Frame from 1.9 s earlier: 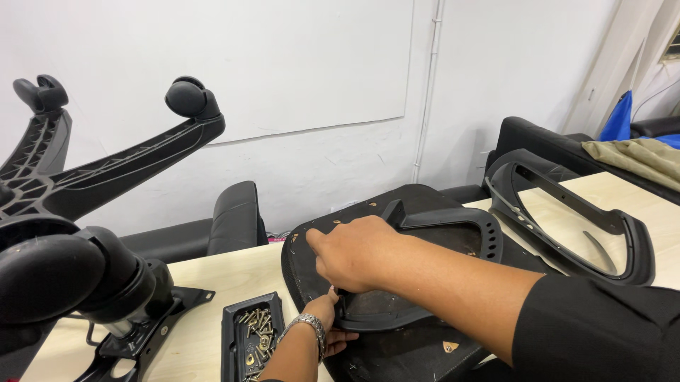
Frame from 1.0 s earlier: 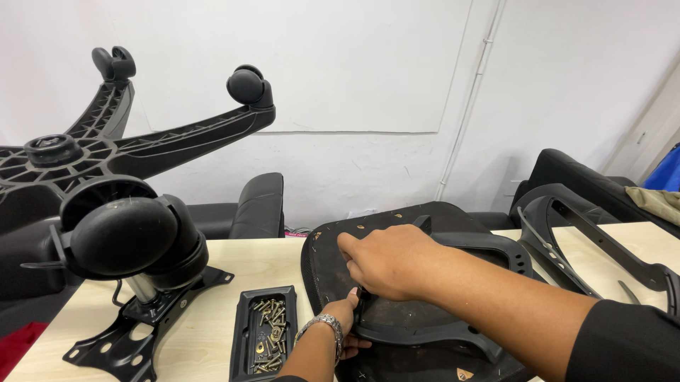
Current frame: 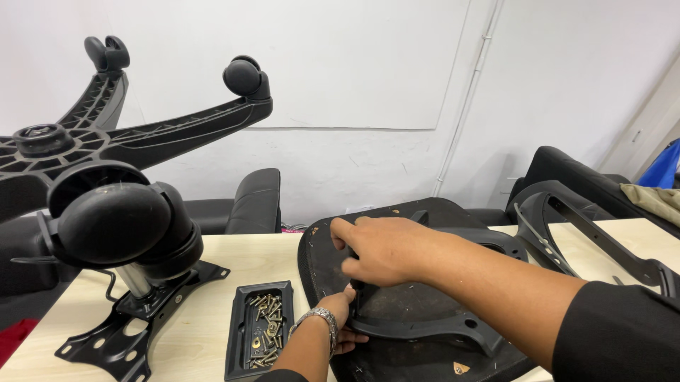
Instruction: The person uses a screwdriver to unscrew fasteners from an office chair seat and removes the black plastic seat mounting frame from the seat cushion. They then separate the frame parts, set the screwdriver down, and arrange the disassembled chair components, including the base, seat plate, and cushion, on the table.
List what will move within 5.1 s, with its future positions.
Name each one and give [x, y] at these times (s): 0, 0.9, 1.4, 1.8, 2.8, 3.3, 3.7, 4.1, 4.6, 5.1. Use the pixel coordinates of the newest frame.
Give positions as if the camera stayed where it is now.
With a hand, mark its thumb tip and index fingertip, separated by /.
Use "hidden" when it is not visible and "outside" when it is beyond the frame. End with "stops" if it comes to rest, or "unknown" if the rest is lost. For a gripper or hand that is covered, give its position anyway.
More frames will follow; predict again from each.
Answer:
black plastic armrest frame: [438, 282] [437, 281] [440, 281] [435, 279] [443, 275] [456, 263] stops
short black-handled screwdriver: [355, 281] [352, 277] [363, 267] [420, 260] [485, 245] [489, 255] [458, 250] [466, 249] stops
bunch of small screws: hidden hidden hidden [398, 279] [398, 279] [398, 279] [398, 279] [398, 279] [398, 279] [412, 276]
left hand: [349, 286]/[354, 309] [345, 288]/[351, 312] [352, 281]/[360, 311] [361, 282]/[355, 278] [396, 273]/[390, 275] [394, 283]/[381, 262] [394, 289]/[386, 267] [415, 284]/[404, 284] [416, 292]/[404, 276] [413, 288]/[407, 281]
right hand: [351, 265]/[344, 244] [344, 275]/[340, 252] [372, 273]/[356, 254] [430, 255]/[427, 238] [497, 241]/[494, 230] [493, 279]/[494, 258] [473, 283]/[460, 263] [448, 281]/[427, 262] [435, 274]/[420, 264] [422, 282]/[414, 266]

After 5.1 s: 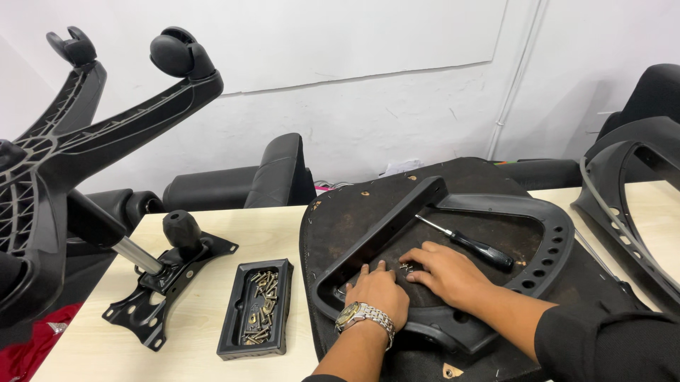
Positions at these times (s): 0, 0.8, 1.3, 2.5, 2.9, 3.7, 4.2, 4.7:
bunch of small screws: [407, 267] hidden hidden hidden hidden [269, 317] [260, 318] hidden
left hand: [391, 287]/[392, 276] [392, 290]/[385, 271] [403, 281]/[392, 270] [409, 259]/[408, 265] [350, 259]/[350, 262] [248, 325]/[250, 325] [243, 322]/[251, 317] [330, 292]/[334, 272]
right hand: [409, 278]/[404, 258] [405, 268]/[413, 263] [439, 245]/[448, 259] [441, 255]/[450, 274] [390, 247]/[403, 263] [258, 316]/[272, 325] [253, 323]/[261, 324] [339, 284]/[337, 290]

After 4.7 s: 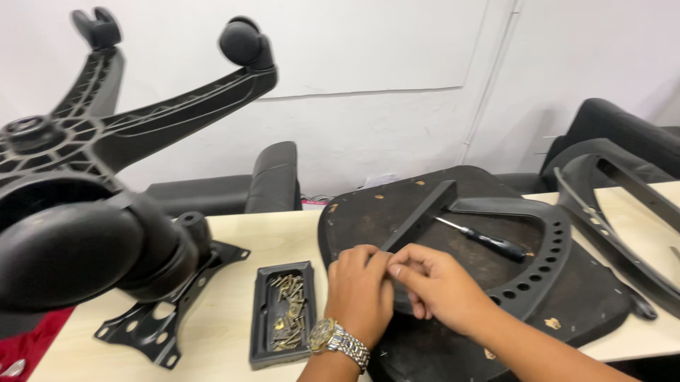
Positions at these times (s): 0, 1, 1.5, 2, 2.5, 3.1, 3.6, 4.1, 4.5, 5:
black plastic armrest frame: [478, 255] [440, 257] [437, 248] [495, 151] [420, 222] [449, 231] [473, 233] [448, 238] [441, 241] [418, 262]
short black-handled screwdriver: [481, 239] [550, 216] outside outside stops
long black-handled screwdriver: [627, 292] [627, 292] [627, 292] [627, 292] [627, 292] [627, 292] [627, 292] [601, 266] [619, 286] [647, 291]
curved grey trim strip: hidden hidden hidden hidden [408, 226] [451, 258] [484, 266] [464, 268] [459, 269] [418, 297]
left hand: [389, 278]/[391, 259] [550, 305]/[482, 277] [534, 280]/[489, 263] [548, 117]/[501, 165] [338, 218]/[382, 218] [450, 273]/[465, 287] [481, 258]/[458, 251] [473, 270]/[459, 284] [464, 272]/[453, 287] [404, 302]/[390, 299]
right hand: [396, 270]/[391, 277] [527, 228]/[503, 220] [603, 282]/[586, 258] [617, 268]/[607, 262] [579, 272]/[568, 273] [536, 250]/[538, 241] [549, 240]/[549, 233] [612, 288]/[602, 277] [625, 310]/[641, 307] [653, 319]/[659, 300]

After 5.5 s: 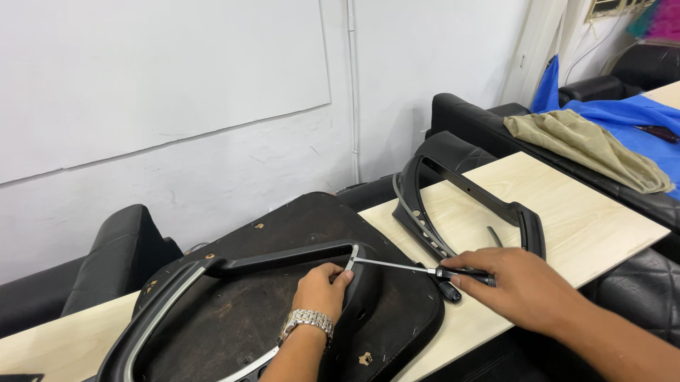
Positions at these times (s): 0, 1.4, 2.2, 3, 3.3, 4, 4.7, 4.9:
long black-handled screwdriver: [438, 272] [411, 242] [401, 243] [398, 285] [390, 262] [378, 288] [374, 280] [359, 244]
curved grey trim strip: [255, 364] [277, 353] [273, 354] [268, 364] [265, 366] [316, 317] outside outside
left hand: [352, 270]/[346, 274] [356, 277]/[348, 271] [350, 269]/[346, 268] [338, 271]/[341, 285] [315, 259]/[331, 271] [280, 253]/[306, 264] [311, 320]/[285, 309] [335, 381]/[289, 338]
right hand: [448, 281]/[440, 260] [444, 266]/[444, 252] [439, 258]/[437, 251] [454, 299]/[440, 283] [448, 273]/[423, 260] [442, 290]/[414, 276] [440, 278]/[416, 260] [413, 255]/[413, 248]

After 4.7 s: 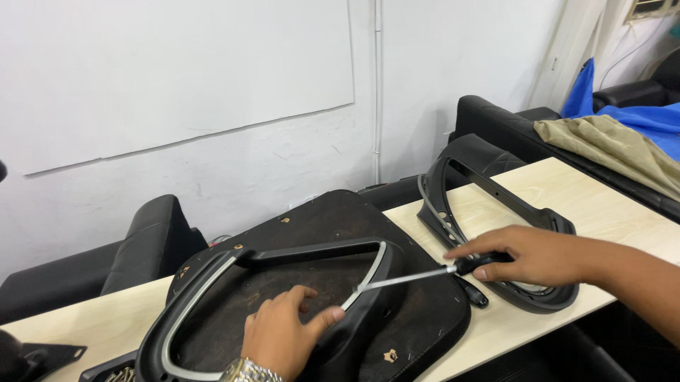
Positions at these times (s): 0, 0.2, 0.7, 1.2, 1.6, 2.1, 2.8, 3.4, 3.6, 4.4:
black plastic armrest frame: [271, 313] [276, 315] [315, 305] [285, 301] [294, 307] [303, 311] stops
long black-handled screwdriver: [448, 270] [425, 231] [379, 291] [366, 310] [349, 299] [346, 301] [339, 297] [339, 303] [338, 299] [333, 292]
curved grey trim strip: [218, 376] [239, 373] [244, 283] [241, 288] [251, 293] [258, 297] [258, 299] [257, 292] stops
left hand: [337, 314]/[310, 301] [359, 374]/[313, 330] outside/[285, 329] [300, 331]/[239, 316] [284, 355]/[243, 315] [277, 360]/[249, 312] [274, 343]/[250, 309] [266, 318]/[252, 315] [265, 311]/[253, 307] [261, 309]/[249, 311]
right hand: [470, 278]/[444, 259] [441, 254]/[440, 247] [395, 315]/[398, 316] [390, 321]/[370, 301] [373, 306]/[349, 290] [367, 308]/[341, 290] [361, 304]/[341, 283] [358, 311]/[339, 290] [358, 308]/[342, 286] [350, 302]/[336, 279]

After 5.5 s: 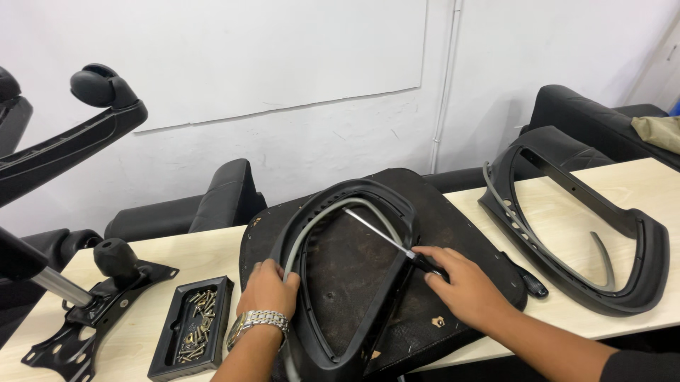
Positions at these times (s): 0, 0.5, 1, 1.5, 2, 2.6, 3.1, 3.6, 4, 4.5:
black plastic armrest frame: [342, 276] [339, 270] [343, 266] [451, 215] [544, 206] [550, 209] [549, 197] [529, 207] stops
long black-handled screwdriver: [406, 251] [484, 247] [505, 257] hidden hidden [496, 254] stops
curved grey trim strip: [290, 260] [292, 256] [295, 247] [392, 183] [501, 192] [523, 232] [519, 226] stops
left hand: [292, 275]/[282, 279] [310, 281]/[255, 257] [308, 277]/[258, 249] [402, 216]/[349, 181] [507, 212]/[442, 187] [508, 234]/[496, 229] [501, 250]/[489, 223] [446, 301]/[443, 284] outside outside
right hand: [423, 274]/[413, 247] [499, 279]/[491, 248] [515, 272]/[507, 255] [464, 233]/[479, 248] [567, 221]/[569, 227] [597, 236]/[603, 226] [560, 240]/[569, 213] [520, 302]/[502, 284] outside outside

